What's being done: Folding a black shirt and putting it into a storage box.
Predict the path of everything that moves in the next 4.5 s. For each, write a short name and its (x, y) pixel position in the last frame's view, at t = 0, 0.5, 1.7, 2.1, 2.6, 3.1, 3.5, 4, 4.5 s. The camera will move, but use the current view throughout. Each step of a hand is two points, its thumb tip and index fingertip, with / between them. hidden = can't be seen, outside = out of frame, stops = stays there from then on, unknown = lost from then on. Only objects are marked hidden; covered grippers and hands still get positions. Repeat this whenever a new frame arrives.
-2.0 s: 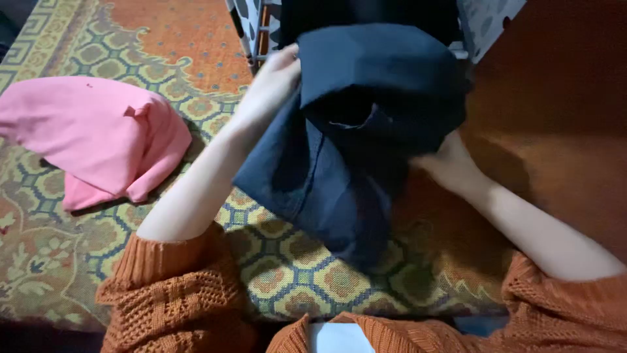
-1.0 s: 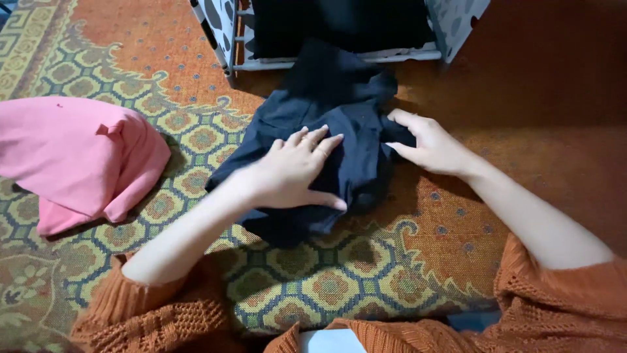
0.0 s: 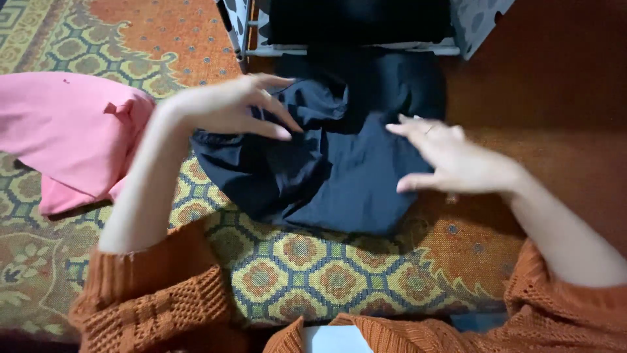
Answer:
black shirt: (328, 142) (316, 133) (305, 136) (334, 131) (341, 140) (356, 139) (357, 140) (359, 139) (362, 149)
left hand: (280, 139)/(292, 124) (218, 102)/(219, 57) (282, 162)/(266, 151) (284, 162)/(269, 150) (285, 161)/(268, 149) (284, 161)/(269, 150) (249, 149)/(247, 110) (339, 192)/(360, 95) (198, 140)/(270, 113)
right hand: (400, 181)/(400, 127) (399, 194)/(373, 145) (375, 160)/(377, 156) (554, 91)/(556, 83) (416, 139)/(404, 113) (590, 93)/(589, 85) (476, 141)/(465, 95) (522, 86)/(512, 89) (429, 182)/(411, 150)

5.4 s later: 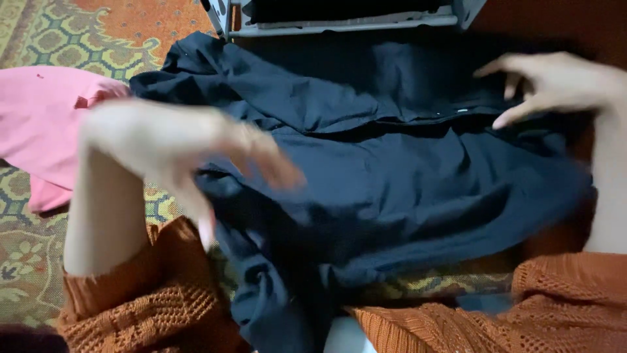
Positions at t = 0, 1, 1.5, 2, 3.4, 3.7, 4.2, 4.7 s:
black shirt: (362, 162) (353, 157) (354, 158) (352, 147) (353, 151) (361, 152) (364, 148) (368, 153)
left hand: (207, 247)/(297, 185) (243, 94)/(250, 63) (203, 15)/(199, 19) (239, 30)/(217, 7) (247, 83)/(235, 70) (248, 78)/(234, 64) (248, 78)/(236, 67) (248, 81)/(243, 33)
right hand: (496, 119)/(487, 65) (513, 91)/(504, 88) (441, 115)/(439, 93) (501, 17)/(503, 20) (507, 80)/(521, 58) (551, 58)/(563, 42) (540, 73)/(546, 36) (538, 77)/(541, 67)

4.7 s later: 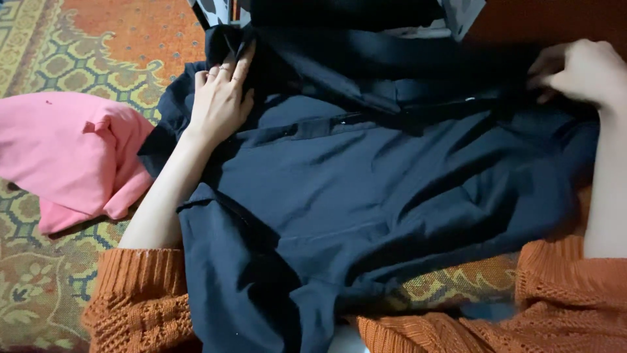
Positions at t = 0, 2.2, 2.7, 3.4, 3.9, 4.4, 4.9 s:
black shirt: (370, 162) (365, 163) (362, 159) (348, 147) (344, 150) (338, 143) (339, 142)
left hand: (251, 94)/(247, 48) (240, 91)/(237, 58) (210, 79)/(174, 53) (127, 39)/(108, 22) (174, 84)/(155, 30) (298, 237)/(276, 203) (266, 317)/(304, 302)
right hand: (536, 85)/(538, 76) (571, 107)/(588, 87) (509, 70)/(534, 53) (485, 56)/(514, 1) (497, 68)/(508, 31) (385, 250)/(372, 225) (389, 227)/(386, 217)

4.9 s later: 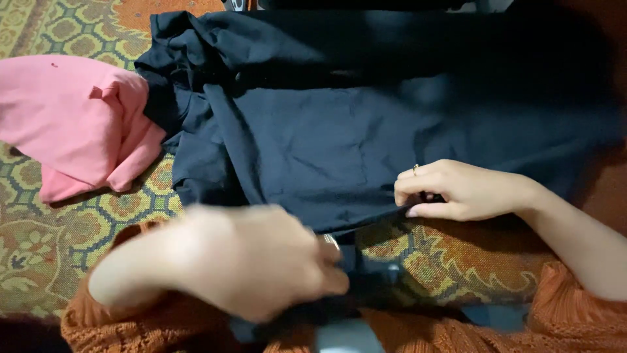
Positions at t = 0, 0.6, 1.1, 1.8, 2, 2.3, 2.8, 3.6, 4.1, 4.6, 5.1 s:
black shirt: (367, 127) (367, 106) (390, 102) (373, 101) (370, 108) (369, 123) (373, 132) (370, 117) (375, 116) (368, 113) (378, 118)
left hand: (289, 298)/(326, 286) (231, 7)/(248, 14) (243, 134)/(236, 114) (179, 169)/(153, 148) (174, 157)/(159, 150) (170, 179)/(188, 163) (167, 170)/(163, 171) (173, 105)/(175, 115) (193, 142)/(184, 102) (177, 119)/(170, 117) (185, 158)/(165, 132)
right hand: (410, 217)/(406, 207) (407, 195)/(406, 185) (452, 206)/(450, 163) (604, 112)/(603, 108) (596, 157)/(576, 151) (575, 183)/(551, 183) (527, 189)/(490, 175) (487, 121)/(484, 109) (504, 180)/(477, 126) (530, 130)/(530, 111) (538, 124)/(531, 117)

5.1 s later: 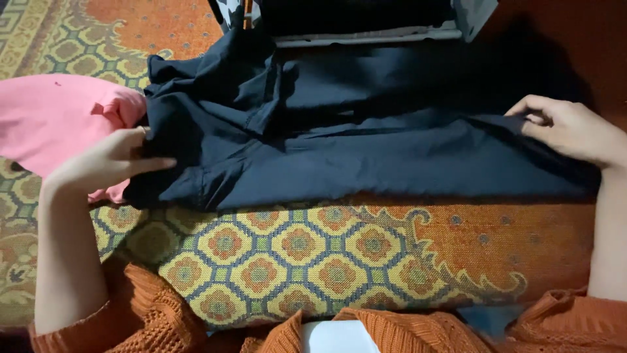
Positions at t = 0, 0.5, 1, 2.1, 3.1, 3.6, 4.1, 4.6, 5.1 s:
left hand: (173, 169)/(153, 144) (171, 161)/(166, 129) (167, 179)/(146, 150) (226, 136)/(237, 104) (304, 197)/(305, 140) stops
right hand: (515, 128)/(509, 121) (520, 133)/(516, 125) (522, 159)/(515, 117) (415, 156)/(410, 119) (418, 170)/(404, 123) (416, 147)/(415, 105) (392, 194)/(376, 140) (392, 198)/(377, 141) (395, 209)/(378, 140)

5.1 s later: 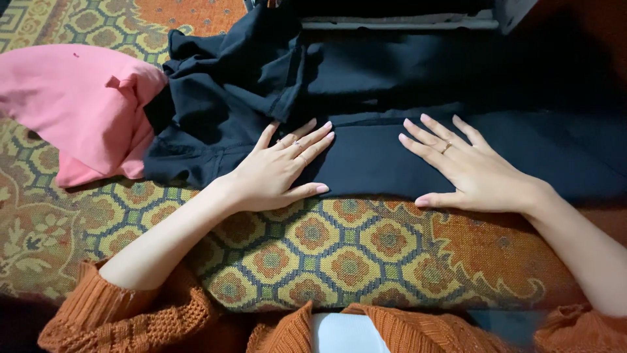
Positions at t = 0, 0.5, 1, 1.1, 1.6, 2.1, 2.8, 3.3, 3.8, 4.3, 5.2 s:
left hand: (325, 189)/(329, 133) (373, 176)/(381, 145) (372, 181)/(385, 137) (372, 181)/(383, 134) (373, 182)/(380, 132) stops
right hand: (417, 209)/(405, 136) (418, 177)/(411, 123) (412, 192)/(400, 135) (419, 186)/(407, 130) (434, 155)/(433, 109) (417, 187)/(402, 135) (422, 184)/(410, 131) (518, 161)/(515, 118) (496, 162)/(499, 149) (491, 180)/(487, 172) (567, 120)/(559, 135)

